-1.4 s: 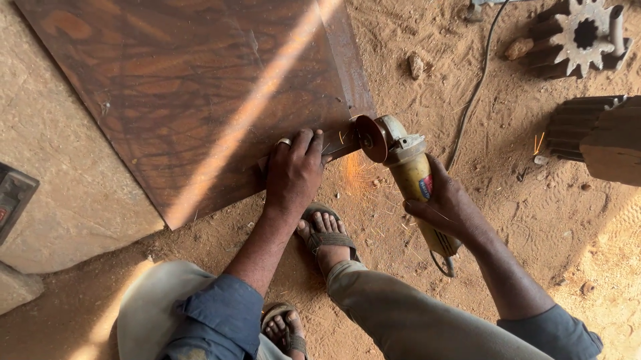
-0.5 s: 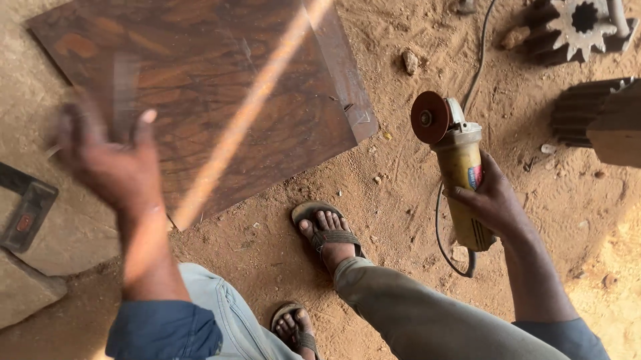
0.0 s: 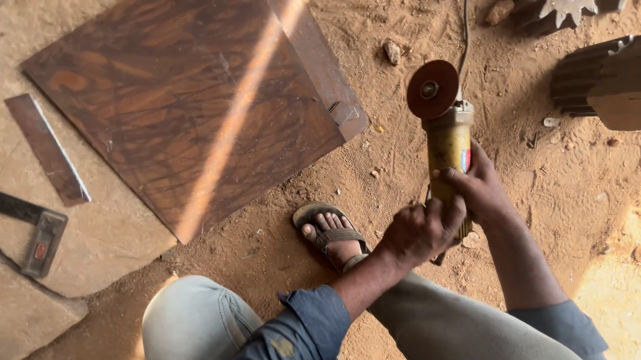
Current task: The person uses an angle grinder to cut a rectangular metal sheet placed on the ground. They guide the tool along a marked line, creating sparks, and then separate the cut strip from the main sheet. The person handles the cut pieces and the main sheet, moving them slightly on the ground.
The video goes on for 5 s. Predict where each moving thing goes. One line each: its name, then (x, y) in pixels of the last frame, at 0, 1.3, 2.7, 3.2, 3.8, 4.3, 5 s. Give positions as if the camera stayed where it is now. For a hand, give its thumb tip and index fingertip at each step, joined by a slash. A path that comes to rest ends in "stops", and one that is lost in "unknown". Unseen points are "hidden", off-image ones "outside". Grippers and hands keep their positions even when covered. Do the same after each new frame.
yellow angle grinder: (448, 148) (467, 146) (475, 107) stops
left hand: (463, 220)/(457, 190) (316, 261)/(317, 248) (310, 257)/(309, 242) stops
right hand: (438, 172)/(458, 138) (449, 153)/(461, 126) (430, 123)/(425, 120) (420, 137)/(422, 122) (385, 140)/(389, 140) (339, 127)/(327, 99) (349, 132)/(345, 98)

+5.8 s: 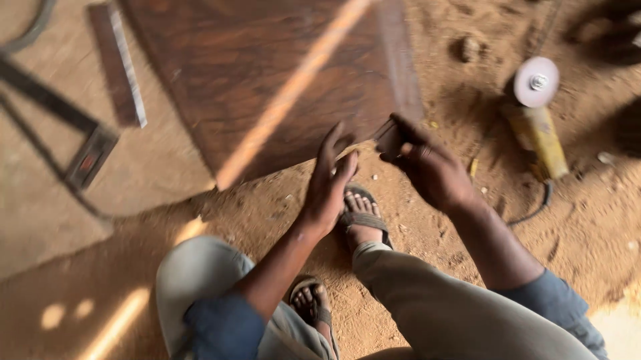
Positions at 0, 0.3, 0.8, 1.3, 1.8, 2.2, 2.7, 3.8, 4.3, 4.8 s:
narrow metal strip: (118, 65) (118, 65) (118, 65) (118, 65) (118, 65) (118, 65) (127, 52) (442, 97) (413, 56) (413, 56)
stack of small square metal pieces: (389, 138) (335, 158) (348, 173) (352, 175) (297, 134) (260, 107) (260, 107) (260, 107) (260, 107) (268, 105)
left hand: (350, 160)/(343, 134) (320, 139)/(341, 131) (324, 137)/(363, 126) (334, 144)/(362, 133) (303, 124)/(291, 93) (162, 99)/(140, 78) (158, 101)/(138, 101) (323, 187)/(317, 164) (271, 127)/(256, 112) (281, 115)/(258, 88)
right hand: (406, 152)/(394, 120) (358, 186)/(357, 137) (343, 197)/(342, 153) (349, 193)/(354, 150) (385, 154)/(389, 129) (398, 157)/(401, 138) (425, 171)/(424, 152) (438, 111)/(464, 76) (408, 179)/(408, 155) (407, 188)/(406, 165)

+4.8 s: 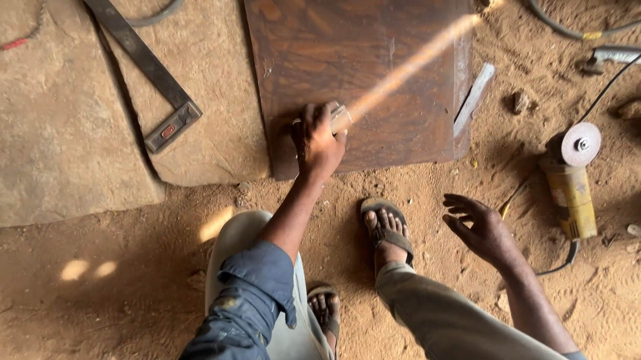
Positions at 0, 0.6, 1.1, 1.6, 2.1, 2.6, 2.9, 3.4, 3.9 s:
large rusty metal sheet: (356, 72) (356, 72) (356, 72) (356, 72) (356, 80) outside outside outside outside
stack of small square metal pieces: (337, 119) (310, 127) (232, 113) (222, 122) stops
left hand: (342, 130)/(330, 103) (311, 97)/(310, 107) (243, 108)/(227, 103) (369, 179)/(363, 131) (355, 161)/(376, 142) outside outside outside outside
right hand: (446, 218)/(446, 197) (443, 215)/(443, 193) (444, 212)/(443, 193) (436, 190)/(433, 186) (418, 215)/(419, 204) (437, 206)/(437, 191) (476, 150)/(475, 139) (454, 19)/outside outside

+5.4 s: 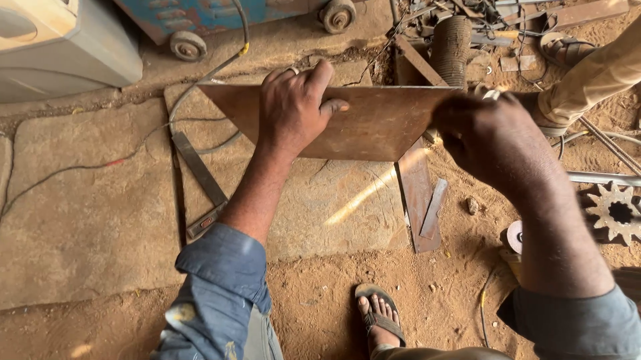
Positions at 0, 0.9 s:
large rusty metal sheet: (335, 118) (323, 138)
left hand: (348, 106)/(326, 71) (230, 236)/(225, 224)
right hand: (441, 124)/(431, 122) (345, 150)/(329, 121)

